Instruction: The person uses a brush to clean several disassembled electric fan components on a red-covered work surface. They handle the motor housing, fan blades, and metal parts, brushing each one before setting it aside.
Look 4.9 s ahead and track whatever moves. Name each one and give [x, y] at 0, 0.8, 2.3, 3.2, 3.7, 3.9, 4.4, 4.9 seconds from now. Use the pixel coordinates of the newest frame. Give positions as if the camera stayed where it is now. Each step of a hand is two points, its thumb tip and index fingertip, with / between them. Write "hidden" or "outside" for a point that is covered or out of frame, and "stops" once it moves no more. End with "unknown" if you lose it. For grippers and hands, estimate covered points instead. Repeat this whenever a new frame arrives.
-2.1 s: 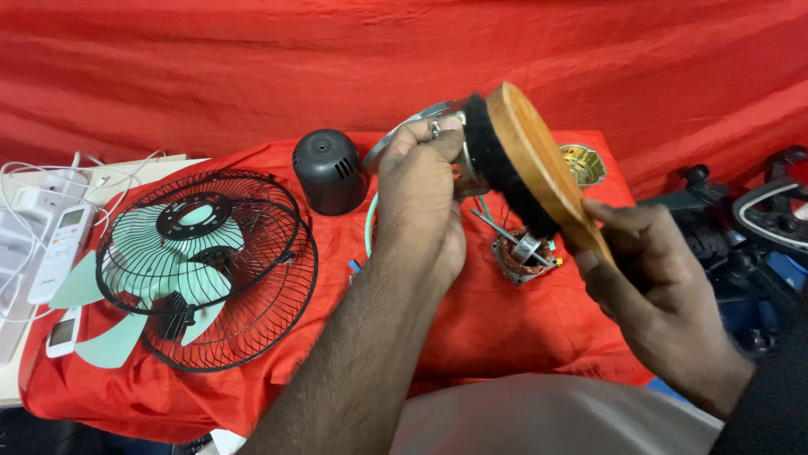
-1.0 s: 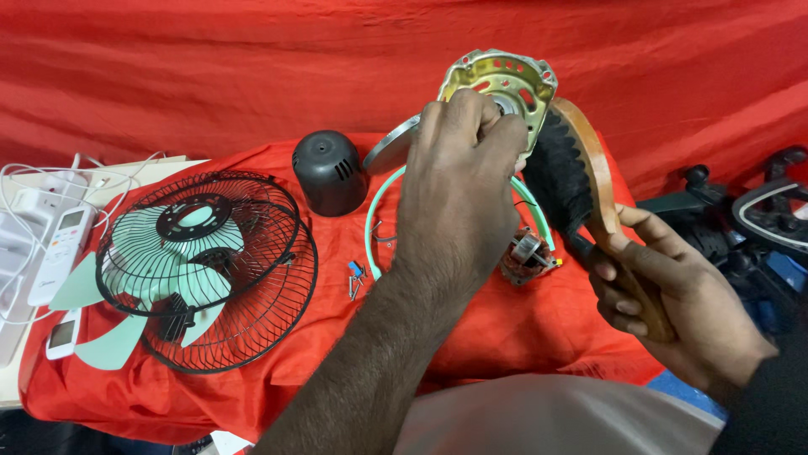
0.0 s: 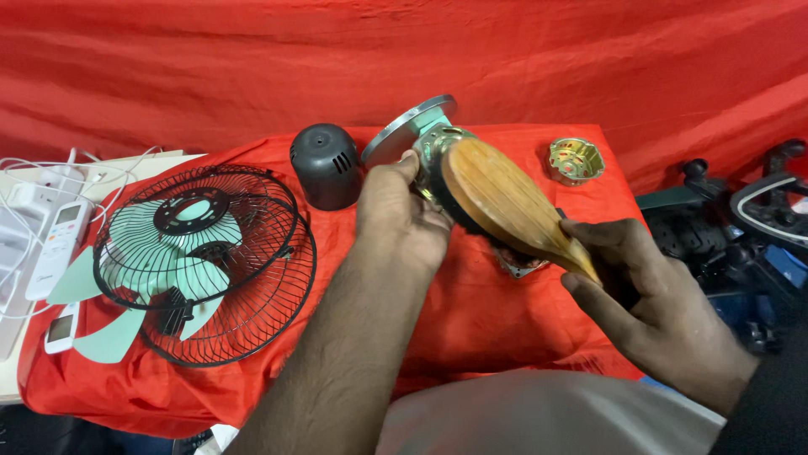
wooden brush with black bristles: [511, 206] [556, 199] [653, 132] [606, 163] [583, 118] [573, 110] [572, 87] [513, 138]
gold metal motor end cover: [442, 162] [494, 235] [604, 158] hidden hidden hidden hidden hidden
silver motor rotor with shaft: hidden hidden [554, 240] [555, 203] [535, 173] [523, 154] [472, 137] [454, 135]
left hand: [411, 144]/[429, 133] [523, 261]/[524, 257] [543, 235]/[531, 247] [557, 226]/[545, 204] [477, 137]/[503, 161] [518, 158]/[498, 130] [494, 147]/[462, 106] [471, 143]/[446, 117]
right hand: [575, 288]/[581, 237] [541, 225]/[527, 246] [629, 148]/[642, 168] [610, 191]/[584, 210] [567, 178]/[545, 172] [555, 163]/[536, 161] [547, 165]/[541, 167] [555, 190]/[521, 143]

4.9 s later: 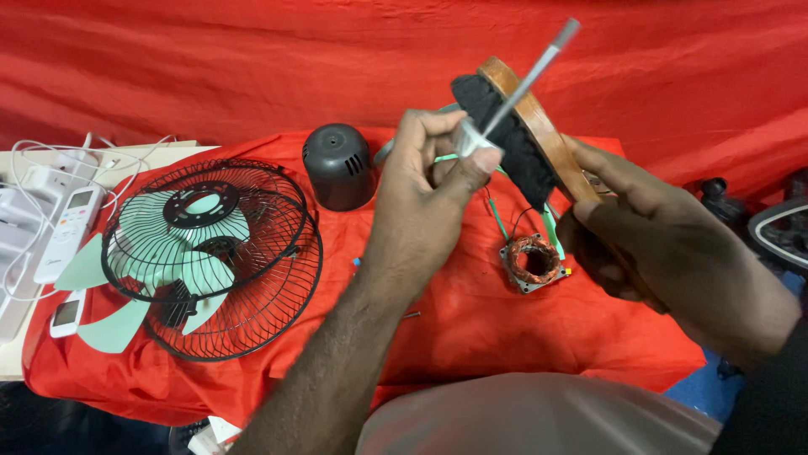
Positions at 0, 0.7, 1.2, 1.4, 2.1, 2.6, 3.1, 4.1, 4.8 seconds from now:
wooden brush with black bristles: [537, 149] [533, 148] [535, 150] [531, 202] [549, 165] [530, 203] [533, 199] [532, 173] [522, 212]
silver motor rotor with shaft: [476, 143] [487, 155] [498, 170] [445, 148] [491, 154] [450, 155] [447, 152] [466, 153] [435, 168]
left hand: [493, 152]/[470, 124] [487, 164]/[476, 133] [482, 160]/[500, 163] [414, 130]/[445, 130] [465, 142]/[493, 160] [409, 133]/[459, 153] [418, 126]/[452, 156] [441, 134]/[468, 159] [400, 137]/[446, 166]
right hand: [578, 204]/[544, 154] [578, 201]/[552, 172] [583, 202]/[554, 172] [585, 263]/[556, 213] [607, 227]/[587, 186] [594, 271]/[574, 219] [594, 273]/[573, 220] [586, 237]/[570, 192] [579, 278]/[554, 233]

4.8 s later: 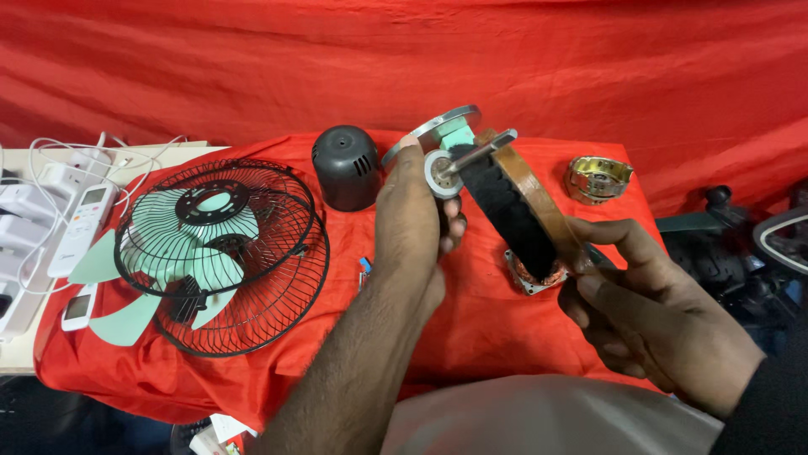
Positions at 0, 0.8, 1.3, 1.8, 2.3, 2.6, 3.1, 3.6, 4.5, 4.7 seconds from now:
wooden brush with black bristles: [528, 217] [536, 173] [535, 203] [513, 223] [517, 224] [537, 194] [550, 230] [544, 235] [560, 185] [565, 148]
silver motor rotor with shaft: [443, 173] [486, 162] [469, 178] [430, 181] [441, 194] [510, 203] [500, 210] [441, 182] [483, 147] [520, 157]
left hand: [409, 142]/[453, 171] [456, 146]/[500, 196] [441, 148]/[468, 177] [396, 150]/[439, 187] [405, 165]/[456, 206] [485, 166]/[516, 215] [523, 223]/[490, 195] [452, 168]/[452, 178] [454, 127]/[482, 139] [494, 143]/[519, 154]
right hand: [584, 282]/[559, 238] [584, 237]/[567, 189] [590, 258]/[569, 212] [576, 293]/[559, 242] [580, 290]/[560, 242] [584, 244]/[566, 208] [585, 258]/[556, 233] [596, 284]/[572, 256] [616, 261]/[606, 209] [616, 223]/[604, 172]

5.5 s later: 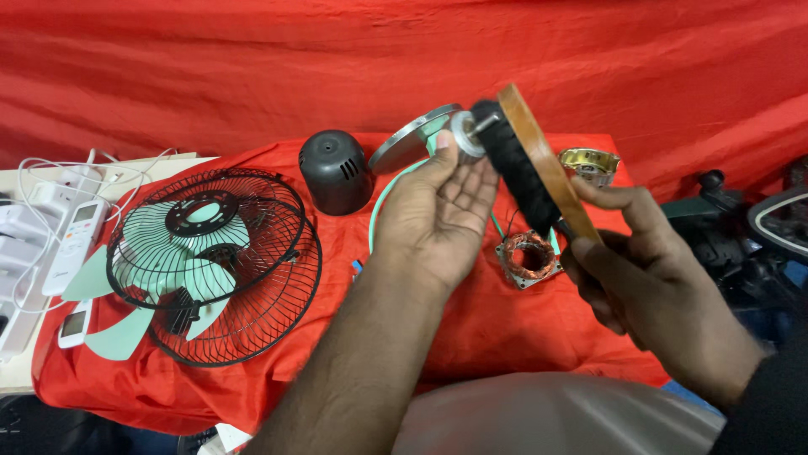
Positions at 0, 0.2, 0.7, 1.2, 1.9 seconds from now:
wooden brush with black bristles: [530, 171] [532, 171] [525, 179] [521, 192] [522, 174]
silver motor rotor with shaft: [466, 135] [480, 152] [461, 145] [447, 148] [465, 153]
left hand: [443, 137]/[460, 136] [459, 156]/[472, 156] [439, 145]/[458, 148] [428, 146]/[445, 147] [448, 152]/[438, 155]
right hand: [583, 246]/[570, 189] [580, 240]/[568, 191] [575, 251]/[562, 191] [578, 265]/[561, 208] [573, 246]/[561, 192]

